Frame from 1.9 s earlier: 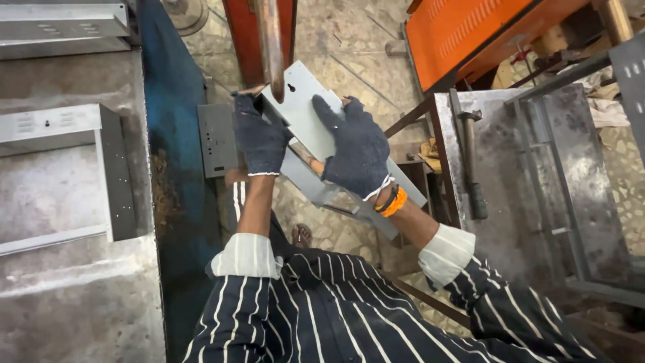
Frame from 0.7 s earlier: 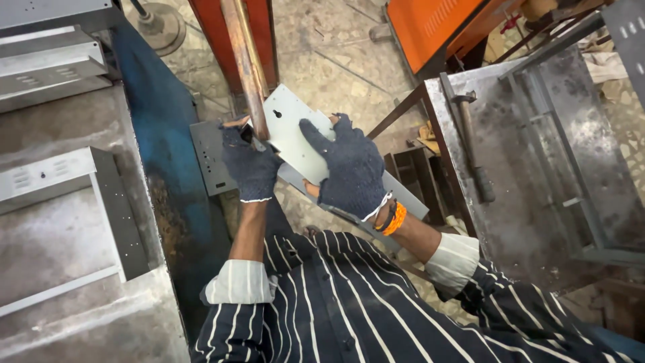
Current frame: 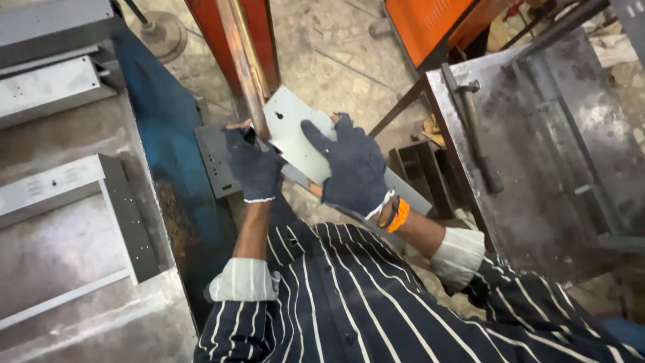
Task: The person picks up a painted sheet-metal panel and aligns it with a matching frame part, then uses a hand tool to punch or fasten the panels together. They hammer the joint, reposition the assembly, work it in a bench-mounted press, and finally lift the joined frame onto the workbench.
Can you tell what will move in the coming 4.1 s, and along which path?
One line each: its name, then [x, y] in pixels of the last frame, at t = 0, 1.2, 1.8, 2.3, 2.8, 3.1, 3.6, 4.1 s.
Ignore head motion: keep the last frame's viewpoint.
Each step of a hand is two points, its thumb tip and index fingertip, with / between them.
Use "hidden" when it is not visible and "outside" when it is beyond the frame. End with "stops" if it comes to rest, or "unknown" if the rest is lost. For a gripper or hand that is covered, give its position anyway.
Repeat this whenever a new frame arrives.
grey sheet-metal frame with louvres: [338, 161] [329, 152] [347, 142] [349, 140] [343, 148] [339, 161] [341, 171] [387, 196]
left hand: [267, 138]/[250, 125] [280, 142]/[244, 114] [299, 148]/[254, 134] [300, 155]/[256, 143] [297, 152]/[243, 125] [295, 149]/[257, 109] [303, 154]/[276, 113] [300, 188]/[302, 151]
right hand: [311, 182]/[306, 122] [304, 172]/[294, 112] [331, 165]/[302, 117] [332, 167]/[301, 121] [326, 169]/[303, 120] [318, 175]/[309, 119] [311, 171]/[332, 98] [345, 204]/[366, 132]

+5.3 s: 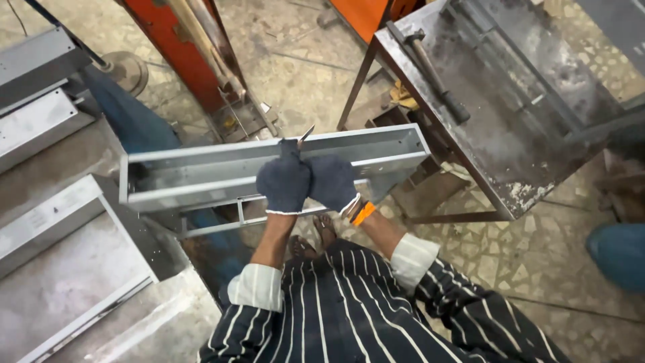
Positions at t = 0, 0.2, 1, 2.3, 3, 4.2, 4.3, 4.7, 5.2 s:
grey sheet-metal frame with louvres: [277, 176] [294, 172] [269, 181] [253, 221] [253, 211] [212, 147] [215, 151] [211, 155] [206, 162]
small bunch of flat metal strips: [304, 136] [291, 148] [231, 156] [242, 173] [230, 170] [166, 102] [173, 106] [169, 108] [192, 140]
left hand: [298, 155]/[293, 149] [288, 163]/[287, 146] [211, 156]/[220, 165] [225, 174]/[224, 183] [214, 175]/[223, 184] [146, 113]/[163, 120] [145, 112]/[161, 119] [143, 117]/[165, 127] [187, 130]/[193, 141]
right hand: [299, 177]/[305, 172] [313, 178]/[320, 164] [353, 135]/[351, 119] [344, 58]/[338, 44] [308, 67]/[300, 49] [235, 120]/[229, 61] [233, 120]/[226, 65] [230, 124]/[225, 72] [238, 127]/[246, 99]

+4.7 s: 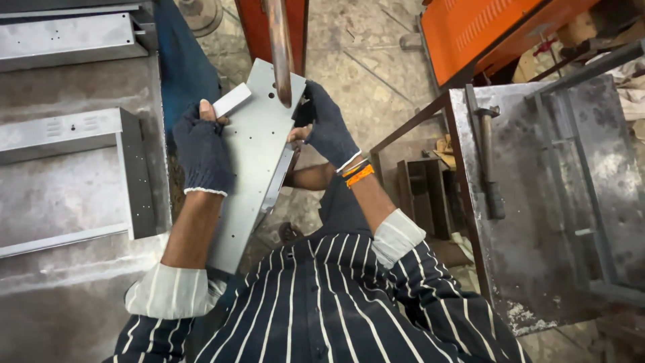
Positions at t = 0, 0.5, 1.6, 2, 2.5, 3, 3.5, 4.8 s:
grey sheet-metal frame with louvres: [252, 161] [245, 174] [248, 173] [247, 175] [251, 178] [250, 175] [251, 187] [249, 187]
small bunch of flat metal strips: [232, 100] [241, 146] hidden hidden hidden hidden hidden hidden
small flat metal strip: hidden [269, 148] [320, 99] [312, 95] [306, 93] [304, 103] [303, 118] [300, 107]
left hand: [203, 100]/[219, 117] [240, 136]/[241, 145] [260, 125]/[248, 93] [261, 124]/[247, 94] [263, 126]/[252, 106] [260, 120]/[249, 100] [257, 130]/[247, 104] [255, 134]/[245, 108]
right hand: [283, 136]/[302, 84] [292, 152]/[312, 130] [333, 106]/[329, 96] [316, 100]/[313, 85] [312, 98]/[300, 86] [279, 119]/[304, 84] [276, 132]/[301, 96] [296, 107]/[291, 97]

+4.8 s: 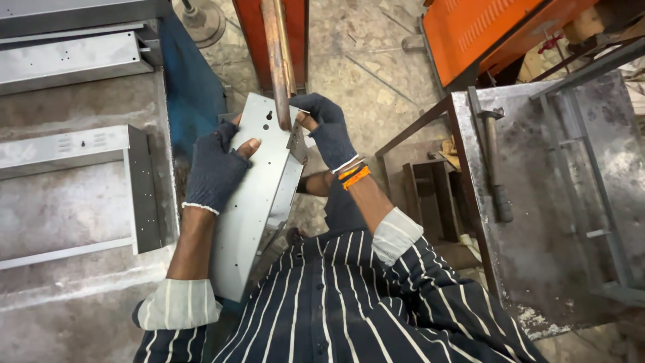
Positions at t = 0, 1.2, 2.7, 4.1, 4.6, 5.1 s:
grey sheet-metal frame with louvres: [252, 194] [247, 197] [251, 201] [222, 177] [231, 182] [250, 212]
small flat metal strip: [300, 114] [302, 128] [305, 131] hidden hidden hidden
left hand: [257, 142]/[247, 116] [259, 144]/[252, 131] [258, 144]/[251, 128] [245, 113]/[240, 112] [244, 119]/[238, 124] [249, 148]/[249, 165]
right hand: [296, 113]/[292, 104] [288, 150]/[301, 111] [293, 151]/[305, 113] [289, 168]/[310, 124] [310, 168]/[310, 128] [323, 172]/[318, 156]

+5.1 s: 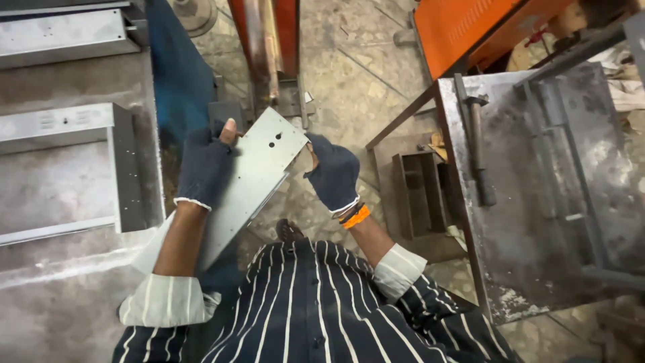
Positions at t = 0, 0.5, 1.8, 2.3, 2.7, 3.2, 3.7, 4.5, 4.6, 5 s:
grey sheet-metal frame with louvres: [237, 192] [271, 222] [515, 244] [640, 200] outside [615, 181] outside outside outside outside
grey sheet-metal frame with louvres: [590, 161] [590, 161] [590, 161] [590, 161] [590, 161] outside outside outside outside outside
small bunch of flat metal strips: hidden hidden [440, 112] [465, 133] [500, 134] [497, 142] [482, 147] [468, 143] [464, 143] [410, 133]
left hand: [236, 126]/[236, 145] [298, 153]/[293, 166] [452, 114]/[449, 113] [476, 141]/[468, 150] [513, 137]/[502, 151] [511, 142]/[501, 158] [494, 148]/[486, 161] [481, 142]/[473, 158] [480, 142]/[470, 156] [427, 130]/[426, 133]
right hand: [311, 152]/[307, 136] [369, 203]/[378, 195] [528, 235]/[557, 259] [629, 131]/outside [587, 132]/[628, 119] [524, 171]/[568, 157] [552, 168]/[601, 156] [554, 171]/[612, 156] [544, 163]/[595, 146] [458, 136]/[487, 109]

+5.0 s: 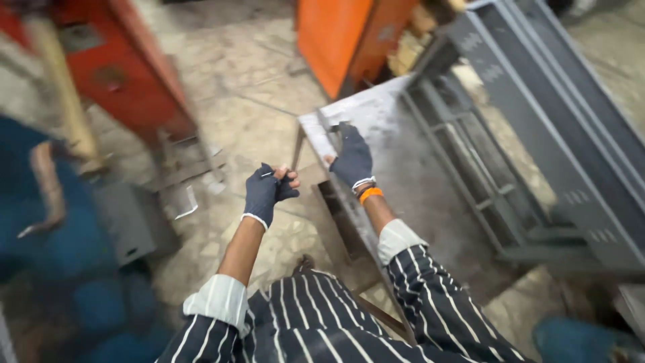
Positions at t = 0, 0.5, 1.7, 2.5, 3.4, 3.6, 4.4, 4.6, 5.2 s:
grey sheet-metal frame with louvres: hidden outside [89, 278] [343, 189] [374, 211] [374, 214] [381, 234] stops
small bunch of flat metal strips: [268, 174] [79, 264] hidden [296, 214] [311, 141] [317, 145] [291, 127] [298, 134] [322, 142]
left hand: [283, 166]/[286, 168] [87, 245]/[96, 247] [249, 250]/[241, 240] [320, 214]/[313, 221] [334, 172]/[324, 136] [342, 170]/[333, 132] [302, 140]/[309, 124] [301, 149]/[288, 108] [328, 145]/[328, 138]
right hand: [325, 157]/[342, 123] [150, 264]/[139, 228] [245, 207]/[239, 206] [345, 180]/[335, 167] [372, 199]/[371, 158] [378, 203]/[368, 167] [380, 213]/[376, 165] [378, 216]/[380, 163] [387, 219]/[376, 189]

